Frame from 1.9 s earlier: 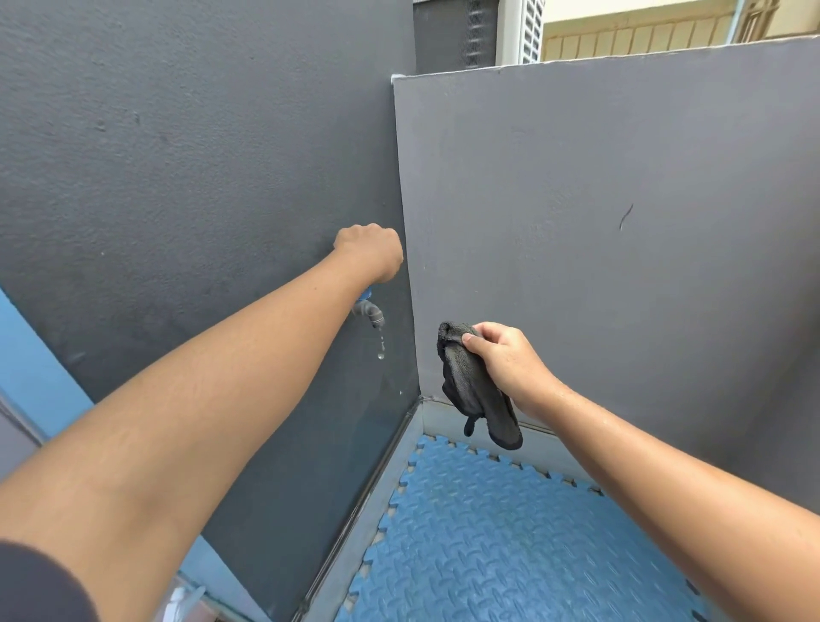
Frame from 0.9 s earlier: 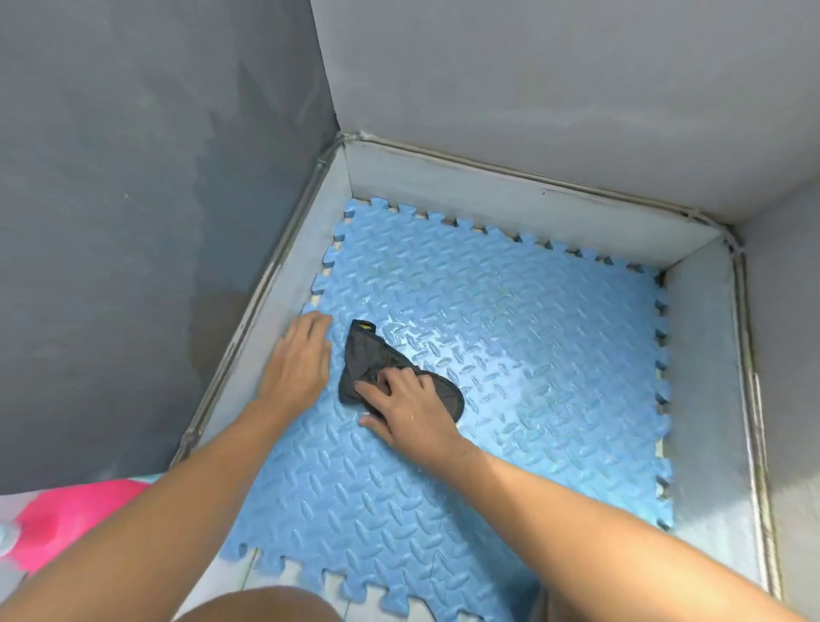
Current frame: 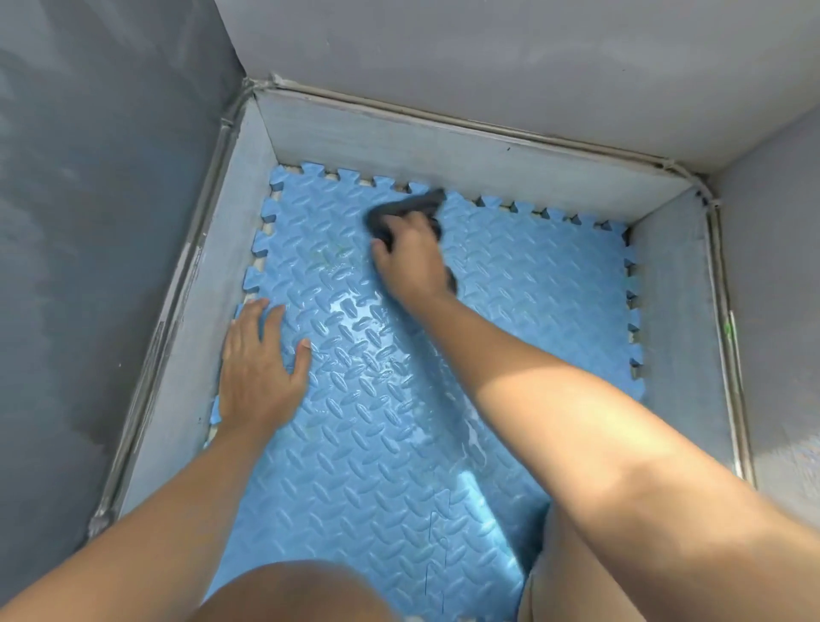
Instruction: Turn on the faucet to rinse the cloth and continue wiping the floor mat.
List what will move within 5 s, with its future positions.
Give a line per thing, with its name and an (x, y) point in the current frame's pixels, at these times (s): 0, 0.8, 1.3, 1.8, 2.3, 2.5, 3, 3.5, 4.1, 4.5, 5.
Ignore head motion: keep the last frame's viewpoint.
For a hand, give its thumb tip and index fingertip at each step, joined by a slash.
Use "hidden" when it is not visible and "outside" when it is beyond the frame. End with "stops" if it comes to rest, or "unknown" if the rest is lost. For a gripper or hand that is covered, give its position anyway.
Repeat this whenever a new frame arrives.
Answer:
black cloth: (407, 221) (601, 307) (395, 450) (547, 364) (430, 547) (561, 394) (415, 615) (604, 380) (458, 434) (559, 283) (372, 258)
left hand: (300, 340)/(277, 310) (295, 339)/(273, 314) (295, 343)/(274, 315) (289, 365)/(273, 329) (284, 377)/(272, 338) stops
right hand: (379, 241)/(386, 225) (582, 321)/(602, 310) (435, 485)/(422, 455) (517, 378)/(538, 361) (469, 539)/(440, 518) (594, 393)/(584, 363) outside/(442, 618) (605, 408)/(617, 376) (483, 426)/(462, 395) (533, 285)/(547, 272) (397, 267)/(391, 241)

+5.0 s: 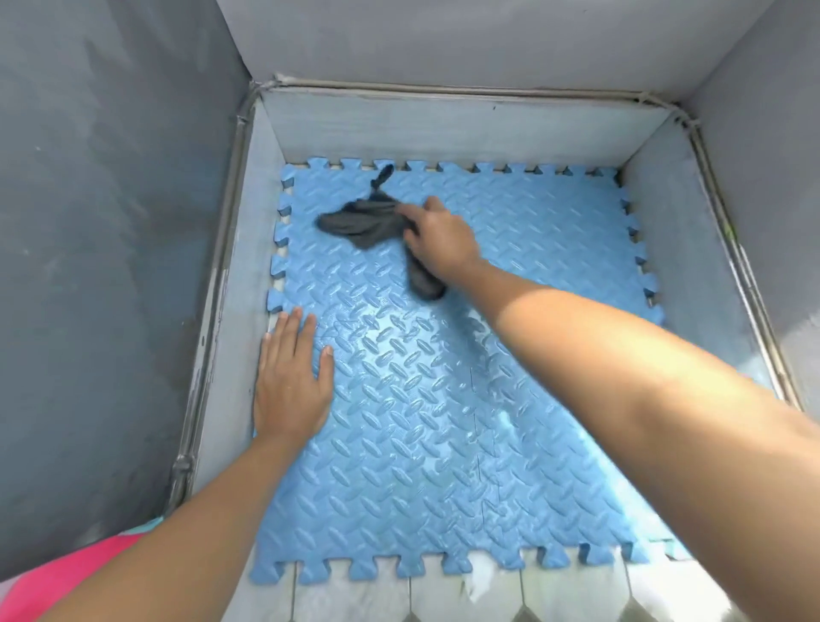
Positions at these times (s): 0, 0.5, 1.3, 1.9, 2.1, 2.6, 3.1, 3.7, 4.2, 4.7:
black cloth: (384, 228) (540, 241) (494, 381) (473, 551) (497, 605) (602, 333) outside outside outside outside
blue foam floor mat: (464, 340) (464, 340) (464, 340) (464, 340) (464, 340) (464, 340) (464, 340) (464, 340) (502, 369) (510, 383)
left hand: (324, 349)/(307, 316) (316, 385)/(307, 360) (277, 523)/(282, 482) (313, 425)/(305, 386) (314, 425)/(306, 388) (316, 428)/(307, 389) (329, 571)/(315, 475) outside (321, 505)/(248, 496) (277, 433)/(237, 480)
right hand: (409, 231)/(399, 210) (521, 251)/(527, 227) (507, 331)/(497, 309) (448, 459)/(428, 432) (513, 490)/(478, 478) (566, 321)/(566, 299) (361, 530)/(315, 527) (387, 452)/(370, 450) (409, 418)/(394, 418) (426, 376)/(409, 372)

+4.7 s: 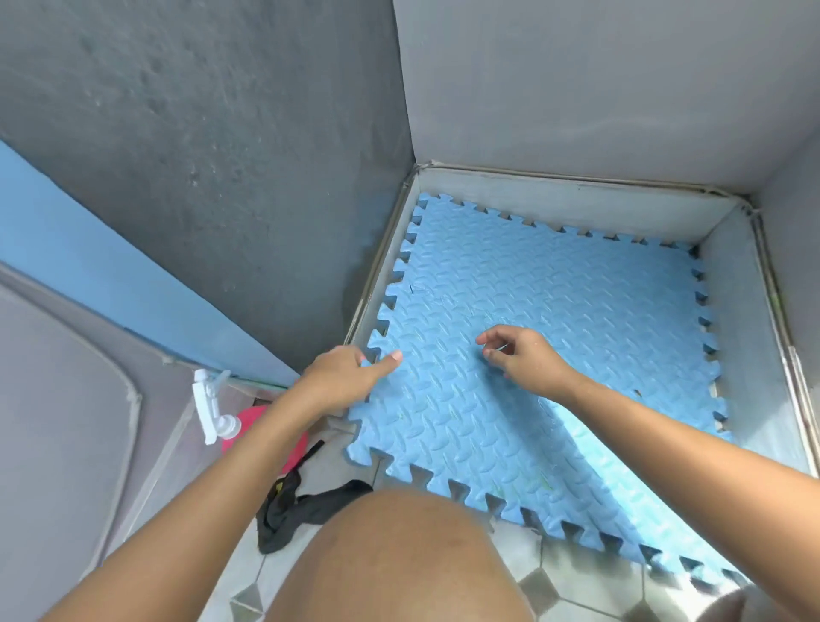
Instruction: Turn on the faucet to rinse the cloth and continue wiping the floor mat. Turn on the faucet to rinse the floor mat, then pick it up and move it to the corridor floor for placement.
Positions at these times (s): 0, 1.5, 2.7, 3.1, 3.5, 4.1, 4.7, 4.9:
blue foam floor mat: (545, 359) (453, 275) (450, 297) (439, 283) (419, 253) (411, 243) (419, 264) (404, 276)
left hand: (399, 346)/(368, 377) (293, 179)/(280, 207) (274, 149)/(246, 224) (249, 127)/(219, 190) (246, 121)/(235, 181) (254, 122)/(235, 178) (250, 125)/(230, 187) (251, 127)/(221, 191)
right hand: (490, 354)/(479, 348) outside (478, 262)/(503, 253) (341, 156)/(375, 116) (446, 62)/(463, 73) (352, 166)/(381, 119) (470, 236)/(490, 221) outside/(437, 21)

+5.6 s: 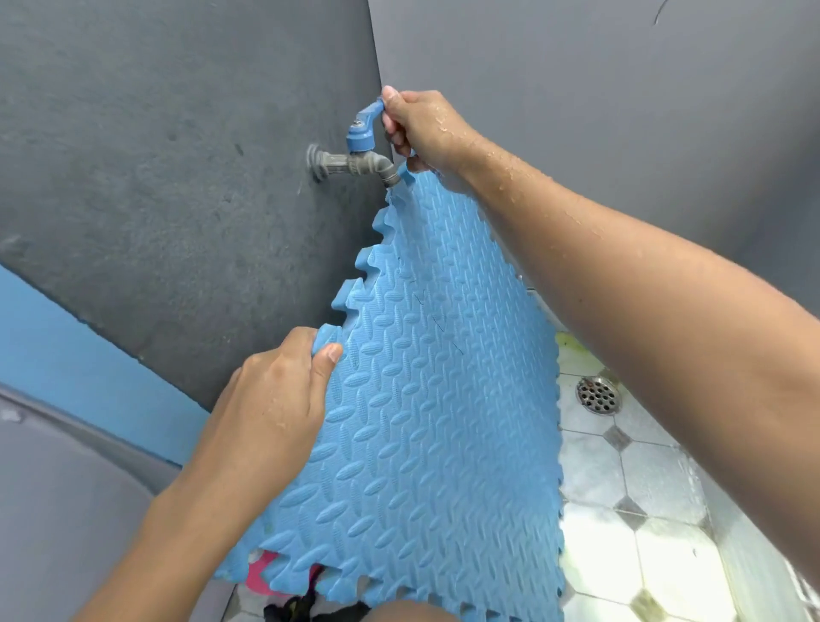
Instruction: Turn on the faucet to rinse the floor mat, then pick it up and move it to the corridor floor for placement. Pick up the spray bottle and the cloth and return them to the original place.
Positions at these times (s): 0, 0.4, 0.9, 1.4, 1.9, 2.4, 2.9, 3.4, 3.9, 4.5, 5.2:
black cloth: (305, 610) (305, 610) (305, 610) (305, 610) (305, 610) (305, 610) (305, 610) (305, 610) (305, 610) (305, 610) outside
blue foam floor mat: (442, 404) (464, 415) (501, 508) outside hidden hidden outside outside outside stops
pink spray bottle: (266, 572) (266, 572) (266, 572) (266, 572) (266, 572) (266, 572) (266, 572) (266, 572) (266, 572) (266, 572) (274, 553)
left hand: (334, 343)/(320, 368) (385, 317)/(371, 320) unknown
right hand: (391, 95)/(398, 132) (499, 150)/(458, 176) outside unknown

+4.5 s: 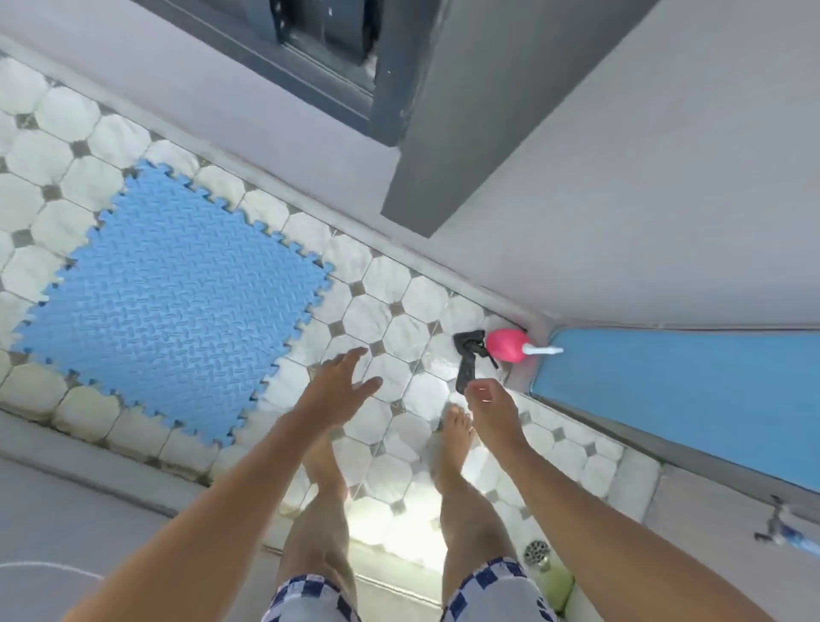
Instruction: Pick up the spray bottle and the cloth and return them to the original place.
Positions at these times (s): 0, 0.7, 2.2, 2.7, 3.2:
black cloth: (469, 355) (469, 354) outside outside outside
pink spray bottle: (510, 345) (510, 344) outside outside outside
left hand: (380, 378)/(363, 350) (481, 360)/(471, 363) outside outside outside
right hand: (468, 392)/(464, 390) (519, 360)/(535, 365) outside outside outside

